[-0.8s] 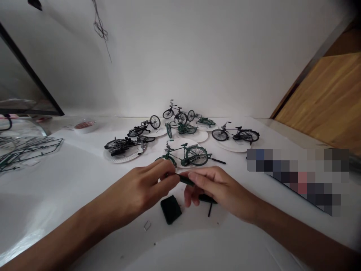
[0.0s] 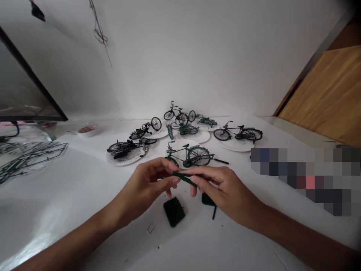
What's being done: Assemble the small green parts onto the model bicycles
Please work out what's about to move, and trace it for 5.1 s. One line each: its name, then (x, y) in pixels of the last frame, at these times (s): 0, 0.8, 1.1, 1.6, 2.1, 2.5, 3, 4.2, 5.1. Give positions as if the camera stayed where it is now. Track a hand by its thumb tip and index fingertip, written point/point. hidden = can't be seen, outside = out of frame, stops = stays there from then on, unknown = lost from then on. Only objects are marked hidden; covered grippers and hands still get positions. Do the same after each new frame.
small green plastic strip: (178, 174) (178, 177) (169, 180) (169, 183) (171, 185) (170, 179) (170, 178) (173, 175) (178, 175)
left hand: (180, 176)/(178, 173) (174, 178)/(184, 179) (179, 185)/(184, 175) (179, 184)/(184, 181) (182, 186)/(182, 187) (181, 185)/(178, 186) (181, 181)/(180, 183) (181, 181)/(186, 174) (180, 180)/(186, 176)
right hand: (190, 177)/(179, 172) (190, 177)/(182, 173) (191, 173)/(184, 185) (188, 180)/(185, 178) (190, 185)/(182, 181) (188, 182)/(178, 181) (185, 189)/(180, 183) (187, 183)/(180, 174) (187, 184)/(181, 175)

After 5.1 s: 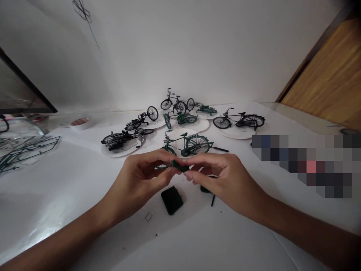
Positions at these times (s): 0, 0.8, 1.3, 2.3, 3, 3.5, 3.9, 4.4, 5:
small green plastic strip: (183, 168) (184, 167) (183, 170) (186, 168) (187, 168) (191, 168) (193, 174) stops
small green plastic strip: (175, 164) (176, 165) (177, 168) (174, 167) (174, 168) (175, 170) (184, 175) (178, 170) (179, 171)
left hand: (178, 169)/(184, 165) (178, 169)/(184, 165) (178, 176)/(187, 171) (176, 174)/(181, 168) (173, 170)/(179, 166) (178, 177)/(182, 166) (175, 183)/(182, 178) (175, 172)/(180, 171) (168, 179)/(175, 173)
right hand: (185, 173)/(179, 164) (187, 172)/(181, 164) (187, 174)/(182, 167) (189, 171)/(187, 170) (194, 171)/(193, 172) (193, 171)/(191, 169) (191, 177)/(190, 177) (192, 176)/(193, 178) (188, 176)/(182, 169)

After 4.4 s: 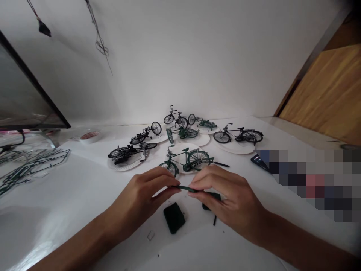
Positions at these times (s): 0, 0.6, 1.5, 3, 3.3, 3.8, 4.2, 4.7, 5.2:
small green plastic strip: (191, 190) (192, 190) (191, 175) (187, 182) (187, 182) (184, 189) (184, 193) (185, 193) (194, 185)
left hand: (176, 189)/(182, 188) (170, 195)/(177, 190) (156, 182)/(163, 180) (160, 187)/(167, 185) (161, 189)/(167, 187) (167, 190)/(172, 183) (172, 209)/(190, 169) (172, 202)/(191, 174) (144, 242)/(150, 227)
right hand: (193, 194)/(194, 195) (189, 193)/(183, 186) (197, 173)/(188, 178) (192, 177)/(191, 197) (192, 175)/(189, 196) (186, 190)/(187, 204) (181, 198)/(182, 207) (183, 194)/(182, 201) (187, 189)/(193, 189)

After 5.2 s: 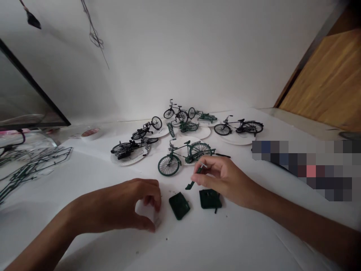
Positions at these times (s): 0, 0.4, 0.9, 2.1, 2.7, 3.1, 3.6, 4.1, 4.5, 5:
small green plastic strip: (197, 175) (191, 174) (192, 172) (189, 172) (185, 180) (186, 177) stops
small metal wire clip: (157, 223) hidden hidden (177, 186) (177, 180) (177, 179) (177, 178) (177, 179) (175, 178) (176, 176)
left hand: (151, 228)/(156, 215) (162, 212)/(163, 217) (167, 209)/(171, 210) (177, 183)/(175, 187) (174, 181)/(174, 180) (174, 182)/(177, 179) (172, 182)/(175, 181) (165, 187)/(176, 185) (166, 188)/(174, 186) (164, 187)/(176, 181)
right hand: (191, 178)/(196, 178) (191, 171)/(193, 174) (191, 173)/(189, 173) (192, 174)/(192, 173) (189, 179)/(185, 184) (190, 176)/(184, 183) (190, 176)/(179, 179) (191, 173)/(179, 180) (191, 174)/(177, 179) (191, 181)/(176, 173)

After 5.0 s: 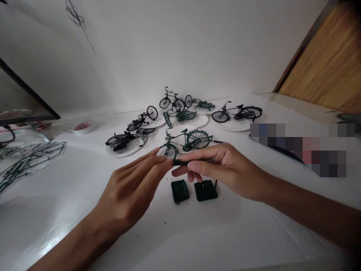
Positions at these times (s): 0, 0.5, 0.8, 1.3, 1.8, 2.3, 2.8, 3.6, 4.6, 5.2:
small green plastic strip: (184, 163) (178, 172) (178, 174) (188, 167) (187, 168) (187, 167) (187, 169) (178, 174) (187, 158) (187, 163)
small metal wire clip: (172, 162) (174, 173) (175, 176) hidden hidden hidden hidden hidden hidden hidden
left hand: (161, 174)/(173, 167) (170, 174)/(175, 176) (168, 175)/(180, 170) (173, 176)/(174, 166) (172, 175)/(175, 168) (170, 173)/(172, 170) (170, 175)/(171, 172) (170, 179)/(171, 179) (173, 165)/(169, 167) (186, 182)/(179, 177)
right hand: (189, 166)/(173, 160) (192, 176)/(175, 171) (192, 178)/(176, 177) (193, 170)/(177, 165) (189, 172)/(178, 167) (191, 171)/(181, 167) (191, 173)/(181, 168) (192, 175)/(181, 175) (192, 160)/(188, 157) (189, 167)/(187, 166)

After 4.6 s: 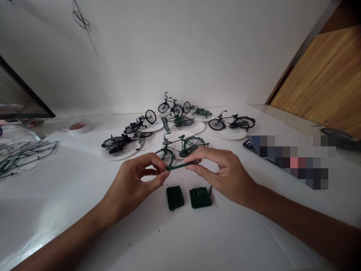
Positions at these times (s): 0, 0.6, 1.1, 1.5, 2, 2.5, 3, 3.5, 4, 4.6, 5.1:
small green plastic strip: (184, 165) (183, 171) (202, 144) (206, 144) (192, 156) (191, 164) (190, 167) stops
thin black rod: (210, 191) (210, 191) (212, 191) (200, 177) (187, 163) (182, 163) (170, 168) stops
left hand: (169, 171)/(165, 173) (182, 189)/(175, 184) (214, 222)/(210, 225) (205, 195)/(204, 203) (185, 166)/(188, 165) (184, 162)/(186, 164) (184, 169)/(185, 169) stops
right hand: (189, 167)/(185, 164) (185, 175)/(183, 173) (197, 148)/(199, 147) (197, 150)/(201, 146) (190, 164)/(190, 158) (191, 171)/(193, 171) (191, 174)/(192, 175) stops

